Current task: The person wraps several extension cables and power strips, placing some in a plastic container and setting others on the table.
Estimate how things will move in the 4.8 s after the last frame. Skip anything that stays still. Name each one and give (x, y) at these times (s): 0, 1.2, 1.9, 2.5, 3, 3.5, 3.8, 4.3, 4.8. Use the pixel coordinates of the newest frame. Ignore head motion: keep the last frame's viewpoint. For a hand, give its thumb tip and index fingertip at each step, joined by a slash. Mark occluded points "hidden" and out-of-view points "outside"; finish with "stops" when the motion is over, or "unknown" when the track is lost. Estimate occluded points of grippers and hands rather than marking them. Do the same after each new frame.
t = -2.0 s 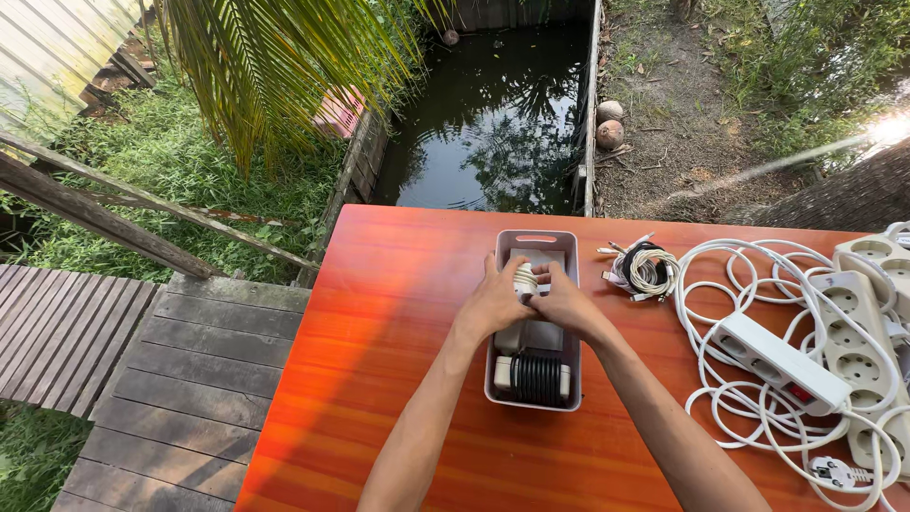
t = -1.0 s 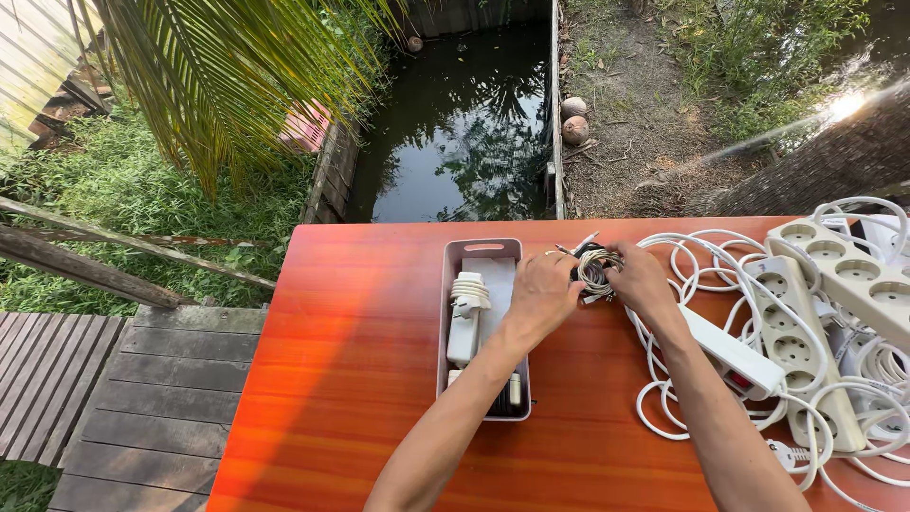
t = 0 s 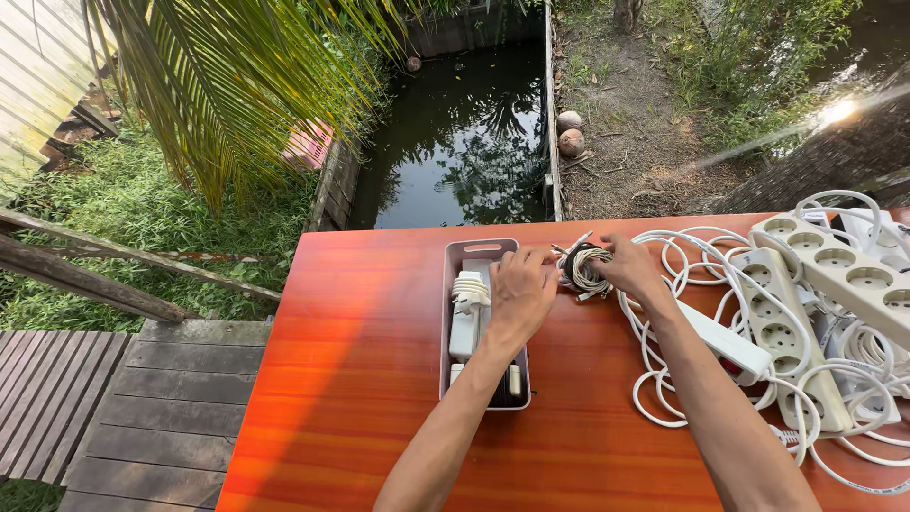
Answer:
black and cream coiled cable bundle: (586, 265) (492, 240) (466, 261) (463, 262) (461, 263) hidden hidden hidden hidden
pinkish coiled cable: hidden hidden (545, 283) (545, 283) (556, 279) (473, 257) stops
left hand: (557, 273)/(553, 259) (487, 266)/(467, 223) (460, 272)/(453, 254) (488, 267)/(490, 247) (534, 273)/(532, 247) (474, 266)/(466, 230) (453, 270)/(459, 264) (453, 274)/(457, 263) (463, 280)/(465, 252)
right hand: (591, 262)/(607, 236) (504, 241)/(507, 217) (474, 274)/(478, 252) (561, 265)/(572, 265) (560, 276)/(573, 271) (493, 263)/(497, 256) (481, 276)/(480, 266) (494, 275)/(496, 256) (496, 270)/(493, 248)

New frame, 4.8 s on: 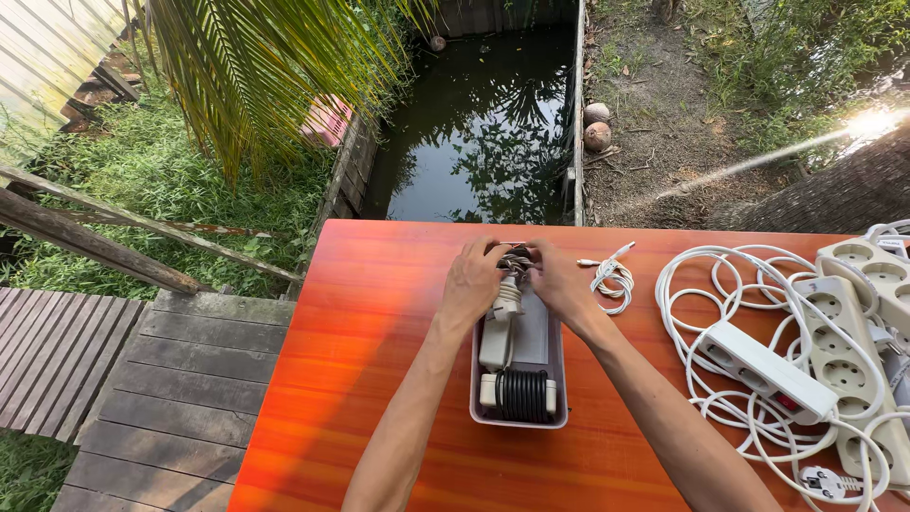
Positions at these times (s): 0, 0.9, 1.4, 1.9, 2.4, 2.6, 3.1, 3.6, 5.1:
small white coiled cable: (611, 280) (598, 261) (511, 258) (503, 257) (556, 235) (557, 232) (543, 240) (522, 233) (504, 244)
small cream coiled cable: (614, 287) (614, 287) (614, 287) (614, 287) (614, 287) (614, 287) (614, 287) (614, 287) (602, 268)
left hand: (502, 274)/(506, 245) (497, 261)/(506, 227) (489, 259)/(490, 235) (488, 270)/(490, 248) (524, 277)/(529, 238) (523, 279)/(530, 271) (523, 274)/(527, 264) (508, 274)/(504, 248) (489, 242)/(498, 225)
right hand: (535, 265)/(532, 242) (603, 255)/(612, 250) (524, 261)/(532, 254) (515, 260)/(520, 256) (562, 235)/(569, 230) (556, 232)/(566, 225) (541, 245)/(549, 227) (535, 232)/(530, 224) (604, 255)/(626, 240)

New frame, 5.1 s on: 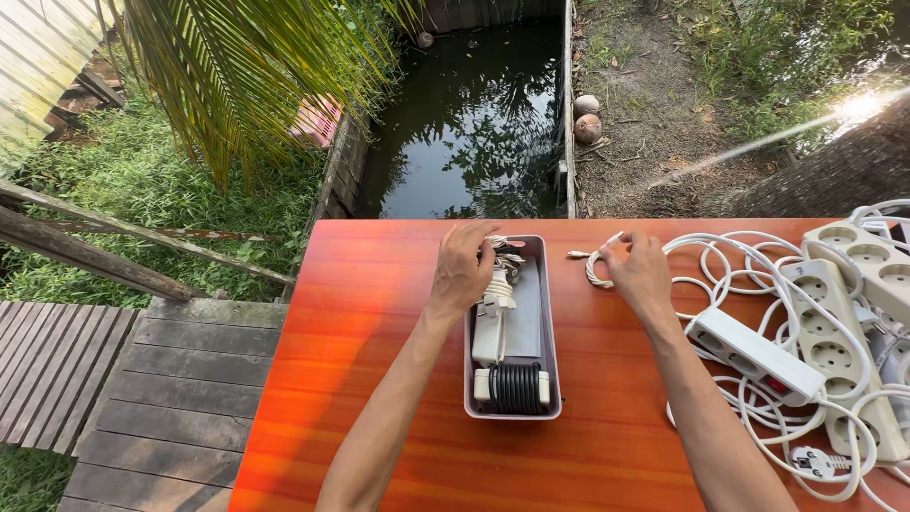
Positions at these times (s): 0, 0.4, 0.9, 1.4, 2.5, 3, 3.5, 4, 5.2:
pink plastic container: (512, 330) (512, 330) (512, 330) (512, 330) (512, 330) (483, 338) (457, 333) (435, 310) (406, 288)
small cream coiled cable: (600, 266) (600, 250) (495, 247) (494, 250) (329, 208) stops
left hand: (487, 242)/(496, 225) (502, 249)/(507, 232) (477, 252)/(485, 228) (474, 242)/(486, 233) (482, 279)/(453, 258) (454, 299)/(450, 278) (430, 300)/(427, 280) (442, 327)/(422, 305) (413, 323)/(381, 305)
right hand: (603, 253)/(624, 238) (605, 244)/(609, 239) (510, 239)/(512, 231) (503, 247)/(500, 237) (561, 277)/(551, 265) (532, 295)/(527, 276) (506, 293)/(500, 276) (476, 307)/(487, 278) (433, 292)/(444, 264)

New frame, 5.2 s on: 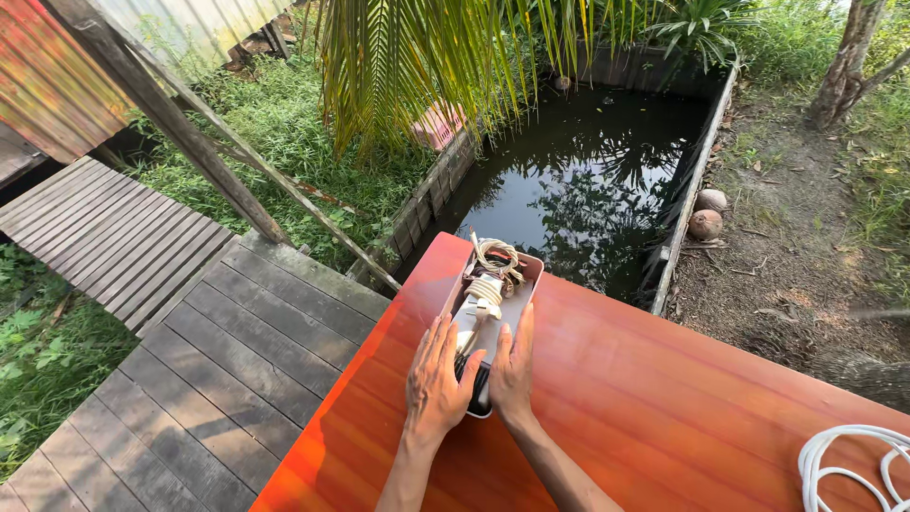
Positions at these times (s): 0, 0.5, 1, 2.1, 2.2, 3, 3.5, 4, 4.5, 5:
pink plastic container: (489, 320) (482, 314) (475, 296) stops
white power strip wrapped in its cord: (478, 307) (478, 307) (478, 307) (478, 307) (478, 307) (460, 267) (464, 273) (470, 273) stops
left hand: (478, 354)/(450, 321) (475, 343)/(449, 311) (452, 330)/(446, 297) (450, 320)/(447, 290) (452, 320)/(448, 289) (466, 288)/(447, 266) (465, 295)/(474, 250) (472, 295)/(479, 253) (475, 293)/(481, 253) (472, 276)/(466, 241)
right hand: (507, 329)/(527, 303) (505, 317)/(520, 288) (507, 312)/(521, 283) (501, 300)/(520, 270) (499, 304)/(515, 274) (497, 281)/(489, 252) (511, 291)/(487, 256) (502, 287)/(498, 271) (491, 316)/(491, 301) (482, 283)/(489, 278)

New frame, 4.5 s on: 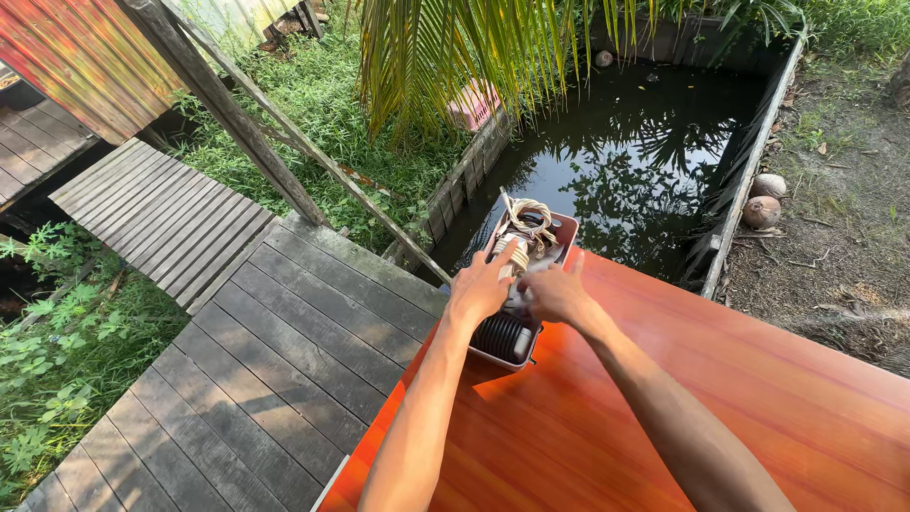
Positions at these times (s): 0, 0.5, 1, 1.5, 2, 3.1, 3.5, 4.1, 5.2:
left hand: (508, 281)/(514, 239) (505, 263)/(499, 227) (504, 258)/(502, 238) (498, 253)/(498, 237) (503, 260)/(497, 245) (752, 408)/(764, 347) (870, 476)/(877, 426) outside outside
right hand: (522, 305)/(523, 289) (514, 271)/(521, 265) (522, 280)/(517, 273) (514, 283)/(520, 259) (519, 279)/(526, 262) (753, 383)/(756, 340) (877, 440)/(889, 400) outside outside

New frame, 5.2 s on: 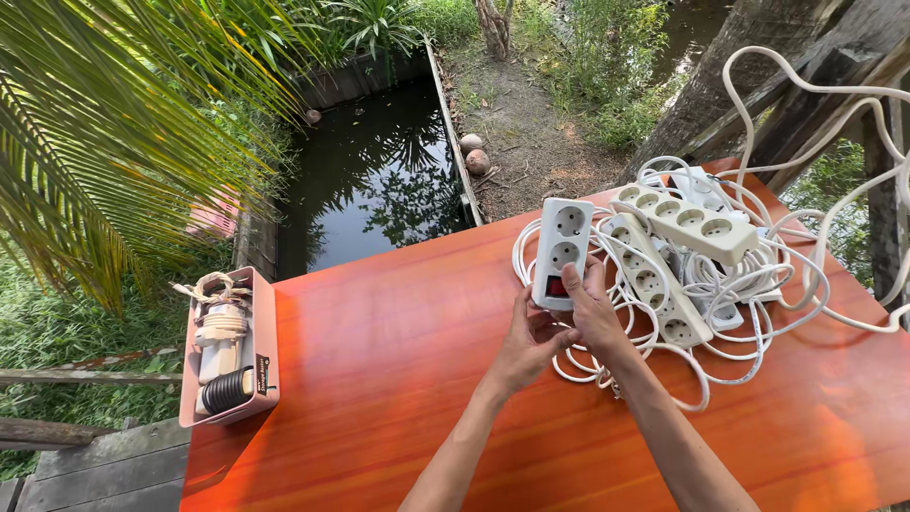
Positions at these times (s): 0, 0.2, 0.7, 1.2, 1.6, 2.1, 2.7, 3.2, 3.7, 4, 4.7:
white power strip with red switch: (560, 253) (538, 246) (539, 245) (436, 308) (416, 301) (401, 306) (407, 302) (383, 321) (351, 302) (389, 321) (460, 340)
left hand: (575, 335)/(549, 295) (553, 341)/(557, 334) (451, 324)/(447, 333) (441, 317)/(450, 329) (409, 304)/(427, 305) (362, 307)/(383, 309) (388, 302)/(411, 300) (347, 300)/(370, 292) (357, 318)/(376, 312) (427, 336)/(445, 331) (483, 357)/(462, 306)
right hand: (571, 265)/(568, 256) (552, 257)/(538, 257) (556, 248)/(539, 244) (477, 329)/(481, 292) (447, 374)/(444, 336) (548, 282)/(543, 282) (483, 351)/(471, 321) (465, 398)/(448, 393) (537, 341)/(537, 336) (506, 334)/(497, 315) (507, 341)/(491, 348)

